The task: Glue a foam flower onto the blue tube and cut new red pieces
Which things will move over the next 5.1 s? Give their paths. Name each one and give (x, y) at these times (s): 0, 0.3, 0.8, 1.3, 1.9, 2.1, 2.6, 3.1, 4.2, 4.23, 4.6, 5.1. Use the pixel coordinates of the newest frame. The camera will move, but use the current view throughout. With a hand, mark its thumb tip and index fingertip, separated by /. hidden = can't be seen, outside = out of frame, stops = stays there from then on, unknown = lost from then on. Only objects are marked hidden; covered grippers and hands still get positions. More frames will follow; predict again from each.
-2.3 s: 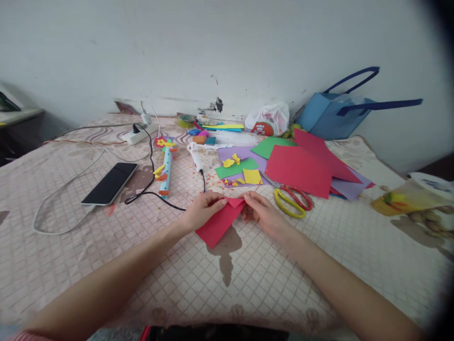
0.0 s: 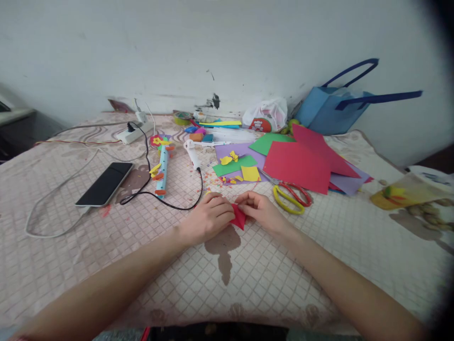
red craft paper piece: (238, 217) (233, 211) (234, 218) (219, 213) (223, 216) (225, 217) (223, 216) (221, 216) (211, 210) (211, 210) (211, 210) (219, 215)
left hand: (232, 223)/(236, 220) (233, 217)/(231, 217) (234, 226)/(234, 227) (228, 228)/(230, 232) (226, 227)/(225, 230) (224, 222)/(221, 229) (220, 221)/(216, 228) (219, 221)/(215, 227) (224, 233)/(235, 227) (224, 233)/(235, 227) (223, 234)/(234, 227) (222, 228)/(220, 228)
right hand: (238, 207)/(238, 204) (238, 205)/(237, 201) (241, 215)/(236, 205) (246, 228)/(233, 224) (240, 227)/(238, 229) (241, 226)/(241, 227) (239, 221)/(239, 223) (237, 219)/(239, 221) (247, 220)/(244, 218) (247, 220)/(245, 219) (246, 221)/(243, 221) (245, 222)/(243, 223)

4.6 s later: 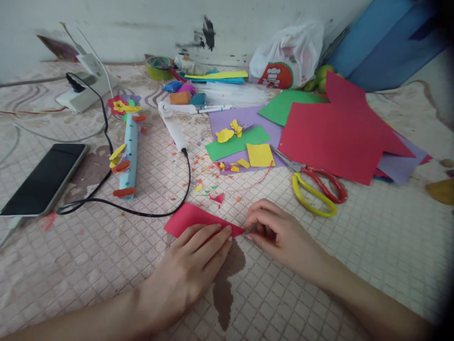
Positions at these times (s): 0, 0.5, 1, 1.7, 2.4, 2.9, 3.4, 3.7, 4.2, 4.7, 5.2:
red craft paper piece: (201, 219) (214, 225) (214, 227) (214, 226) (216, 227) (216, 227) (216, 228) (217, 227) (217, 228) (220, 229) (203, 216)
left hand: (219, 262)/(236, 246) (217, 248)/(215, 246) (216, 245)/(212, 252) (218, 241)/(212, 249) (214, 237)/(208, 247) (215, 236)/(208, 247) (215, 236)/(209, 246) (214, 236)/(208, 246) (215, 235)/(208, 245) (216, 235)/(218, 235) (221, 247)/(235, 237)

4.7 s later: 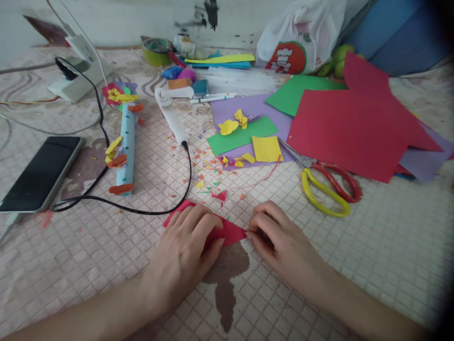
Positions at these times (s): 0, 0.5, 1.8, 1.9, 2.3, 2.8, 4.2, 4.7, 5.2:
red craft paper piece: (223, 228) (205, 215) (203, 213) (202, 213) (223, 228) (219, 235) (241, 194) (243, 202) (243, 201)
left hand: (219, 236)/(221, 235) (223, 249)/(239, 238) (225, 250)/(239, 240) (225, 250)/(239, 241) (226, 247)/(237, 242) (218, 245)/(216, 236) (246, 252)/(239, 222) (254, 211)/(249, 210) (254, 219)/(246, 224)
right hand: (255, 230)/(253, 239) (262, 231)/(259, 234) (264, 236)/(252, 229) (258, 238)/(242, 230) (263, 259)/(241, 248) (262, 257)/(240, 249) (264, 215)/(276, 217) (268, 212)/(264, 221) (262, 213)/(266, 225)

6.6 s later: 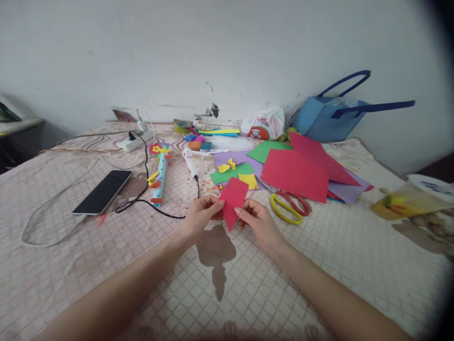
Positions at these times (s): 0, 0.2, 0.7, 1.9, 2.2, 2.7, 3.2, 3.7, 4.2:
scissors with yellow and red handles: (287, 205) (287, 205) (287, 205) (290, 191) (291, 189) (263, 203) stops
left hand: (226, 200)/(223, 209) (220, 194)/(219, 203) (217, 192)/(219, 210) (226, 201)/(223, 207) (230, 205)/(223, 212) (235, 211)/(228, 218) (241, 220)/(235, 228) (241, 227)/(235, 231) (237, 222)/(233, 223)
right hand: (236, 209)/(241, 216) (236, 210)/(241, 217) (240, 205)/(245, 211) (287, 190)/(293, 193) (276, 189)/(282, 194) (243, 207)/(253, 204) stops

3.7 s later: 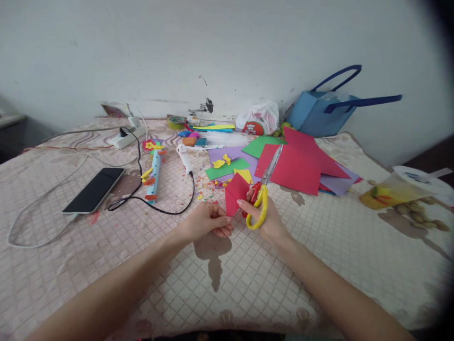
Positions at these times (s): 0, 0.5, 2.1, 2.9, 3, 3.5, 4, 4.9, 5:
red craft paper piece: (236, 192) (235, 190) (220, 184) (223, 193) stops
scissors with yellow and red handles: (259, 197) (257, 197) hidden (261, 234) stops
left hand: (236, 220)/(231, 224) (232, 216)/(228, 217) (216, 193)/(214, 196) (223, 199)/(215, 202) stops

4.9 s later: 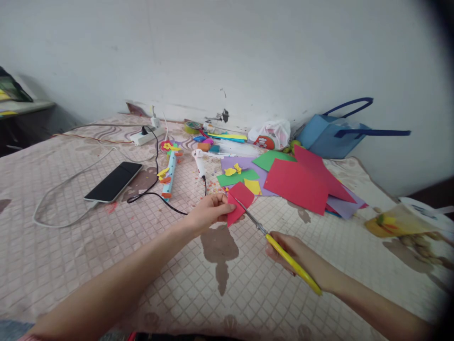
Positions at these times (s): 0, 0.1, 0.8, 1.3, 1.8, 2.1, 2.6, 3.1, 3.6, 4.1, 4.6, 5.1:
red craft paper piece: (240, 200) (240, 200) (236, 208) (239, 207) (240, 204) (240, 205) (236, 213) (223, 195) (222, 196) (222, 196) (223, 192) (226, 190)
scissors with yellow and red handles: (274, 243) (274, 244) (272, 243) (270, 240) (268, 239) (268, 238) (267, 238) (279, 207) (274, 198) (288, 209) stops
left hand: (239, 207)/(229, 208) (239, 207)/(229, 208) (240, 209)/(232, 211) (242, 213)/(234, 213) (243, 213)/(234, 214) (242, 212)/(234, 213) (241, 212)/(232, 213) (228, 200)/(223, 202) (229, 213)/(221, 214) (232, 208)/(224, 211) (217, 185)/(213, 197) (238, 208)/(231, 216)
right hand: (262, 244)/(276, 258) (265, 240)/(276, 259) (262, 247)/(267, 258) (259, 245)/(263, 254) (256, 246)/(269, 253) (260, 243)/(271, 252) (260, 244)/(270, 252) (273, 209)/(282, 208) (270, 200)/(271, 196) (230, 211)/(236, 218) (246, 203)/(251, 210) (243, 205)/(246, 213)

